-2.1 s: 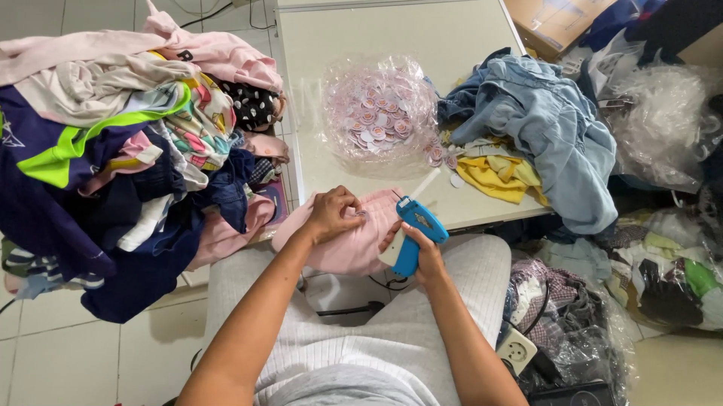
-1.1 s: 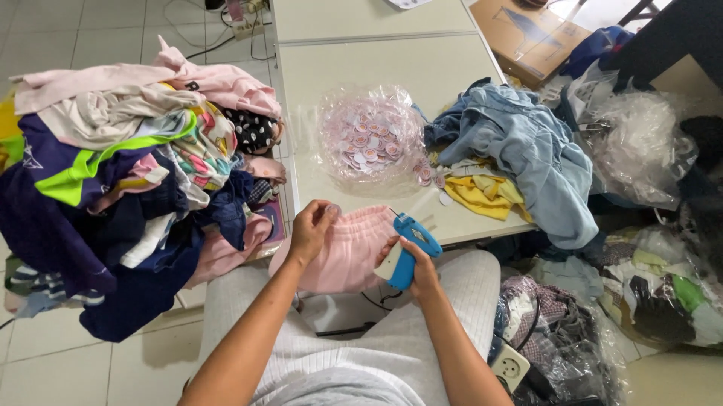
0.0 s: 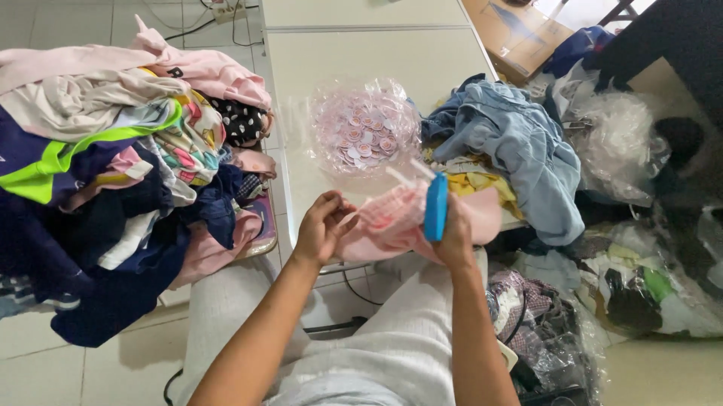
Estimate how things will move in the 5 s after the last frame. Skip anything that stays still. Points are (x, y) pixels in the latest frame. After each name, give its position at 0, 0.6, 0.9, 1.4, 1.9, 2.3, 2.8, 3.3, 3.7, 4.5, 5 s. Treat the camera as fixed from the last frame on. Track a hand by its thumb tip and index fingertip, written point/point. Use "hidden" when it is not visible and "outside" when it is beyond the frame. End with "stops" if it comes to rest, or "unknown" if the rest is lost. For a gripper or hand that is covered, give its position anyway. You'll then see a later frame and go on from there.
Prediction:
blue tagging gun: (436, 206) (410, 228) (383, 239) (386, 244) (380, 253) (377, 249) stops
small round paper tag: (342, 208) (325, 222) (326, 227) stops
left hand: (338, 198)/(338, 196) (324, 224)/(325, 214) (327, 233)/(329, 218) (336, 236)/(336, 228) (335, 234)/(337, 226) stops
right hand: (425, 211)/(443, 201) (373, 224)/(381, 208) (343, 240)/(351, 232) (353, 246)/(360, 240) (343, 260)/(348, 252) (347, 251)/(348, 248) (340, 258)/(344, 255) (338, 259)/(343, 255) (349, 256)/(349, 250) (342, 261)/(344, 253) (341, 260)/(343, 255)

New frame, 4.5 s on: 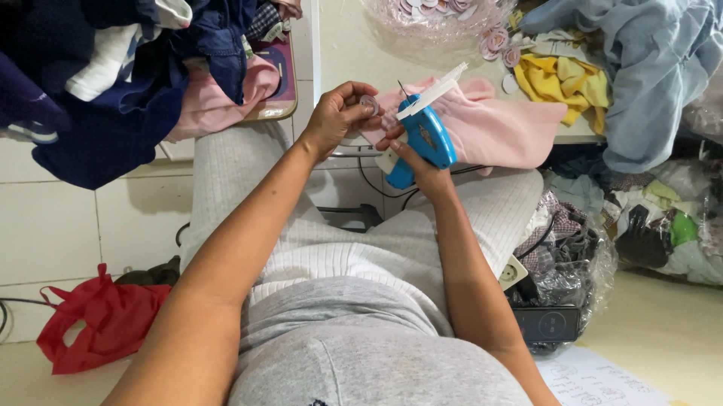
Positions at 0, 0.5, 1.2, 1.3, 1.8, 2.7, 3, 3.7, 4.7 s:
blue tagging gun: (423, 135) (422, 136) (422, 138) (422, 137) (423, 140) (415, 143) stops
left hand: (372, 109)/(376, 94) (372, 110)/(376, 95) (370, 110)/(374, 94) (370, 112)/(375, 95) (373, 118)/(378, 104) (375, 118)/(382, 107) (379, 118)/(386, 107) (377, 108)/(383, 106) (368, 122)/(370, 122)

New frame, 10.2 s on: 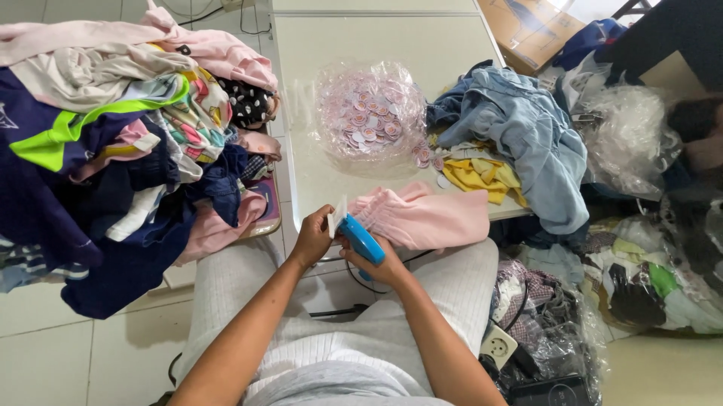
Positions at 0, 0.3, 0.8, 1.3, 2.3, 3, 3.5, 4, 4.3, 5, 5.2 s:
blue tagging gun: (359, 239) (358, 238) (360, 241) (380, 233) (378, 229) (369, 224) (392, 226) (383, 229) (381, 227) stops
small round paper tag: hidden hidden hidden (339, 223) (336, 227) (336, 218) (349, 207) (328, 216) (343, 229) (349, 232) (348, 233)
left hand: (341, 221)/(340, 228) (342, 220)/(340, 228) (335, 223)/(339, 225) (333, 224)/(341, 220) (345, 228)/(339, 221) (338, 224)/(337, 219) (345, 204)/(346, 193) (333, 227)/(330, 207) (330, 221)/(329, 213) (350, 241)/(342, 233) (351, 241)/(344, 233)
right hand: (337, 252)/(349, 256) (336, 251)/(348, 254) (338, 253)/(346, 249) (350, 245)/(351, 238) (348, 233)/(354, 224) (352, 234)/(353, 220) (375, 236)/(372, 232) (352, 234)/(353, 225) stops

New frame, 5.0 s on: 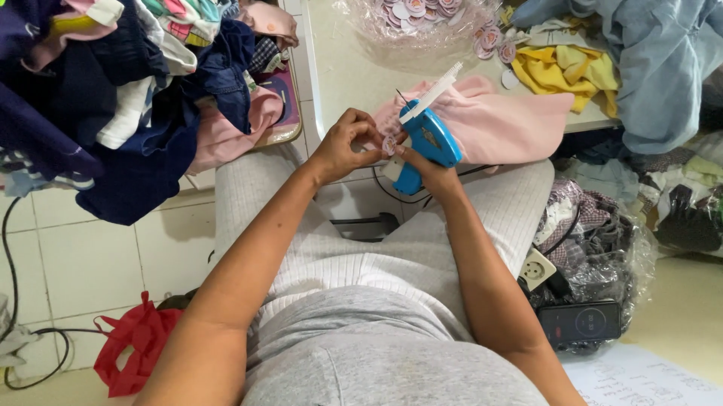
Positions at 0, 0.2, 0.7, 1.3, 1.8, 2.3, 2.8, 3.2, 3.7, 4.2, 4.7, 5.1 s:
blue tagging gun: (426, 138) (426, 138) (422, 146) (417, 147) (415, 146) (419, 144) (418, 145) (417, 147) stops
small round paper tag: (389, 145) (387, 147) (367, 122) (361, 121) (363, 129) (382, 145) (379, 145) (386, 150) (388, 151) (387, 151) (376, 141) (377, 141)
left hand: (389, 156)/(380, 146) (390, 156)/(381, 146) (365, 120)/(364, 117) (361, 120)/(361, 115) (363, 125)/(365, 115) (385, 157)/(385, 146) (381, 150)/(384, 141) (385, 156)/(386, 146) (389, 160)/(386, 149) (388, 156)/(385, 148) (374, 137)/(370, 133) (375, 141)/(373, 134)
right hand: (392, 147)/(395, 138) (390, 149)/(393, 138) (380, 164)/(383, 154) (380, 164)/(380, 157) (374, 162)/(378, 149) (375, 162)/(380, 147) (374, 167)/(380, 151) (374, 165)/(380, 152) (378, 163)/(385, 151) (376, 162)/(383, 149) (376, 163)/(379, 154) (375, 163)/(377, 155)

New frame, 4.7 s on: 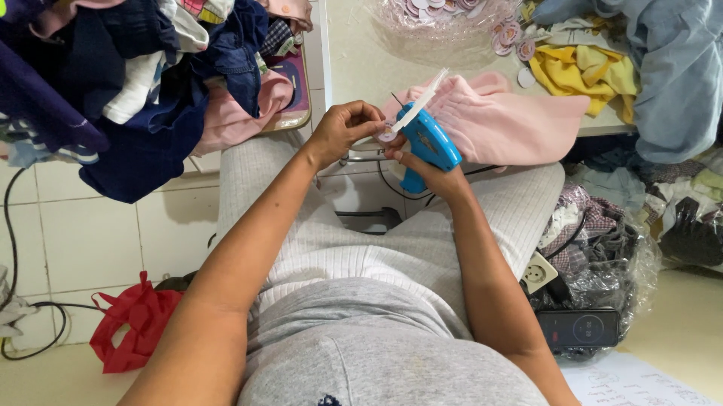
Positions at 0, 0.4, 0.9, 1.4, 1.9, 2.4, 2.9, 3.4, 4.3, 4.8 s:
small round paper tag: (386, 132) (387, 133) (378, 120) (374, 120) (375, 123) (374, 124) (375, 124) (370, 121) hidden hidden
left hand: (385, 128)/(381, 124) (385, 132)/(383, 125) (376, 115)/(372, 110) (374, 118)/(379, 106) (372, 119)/(377, 113) (372, 120)/(376, 114) (377, 123)/(377, 116) (373, 119)/(376, 110) (343, 51)/(318, 12) (359, 50)/(345, 12)

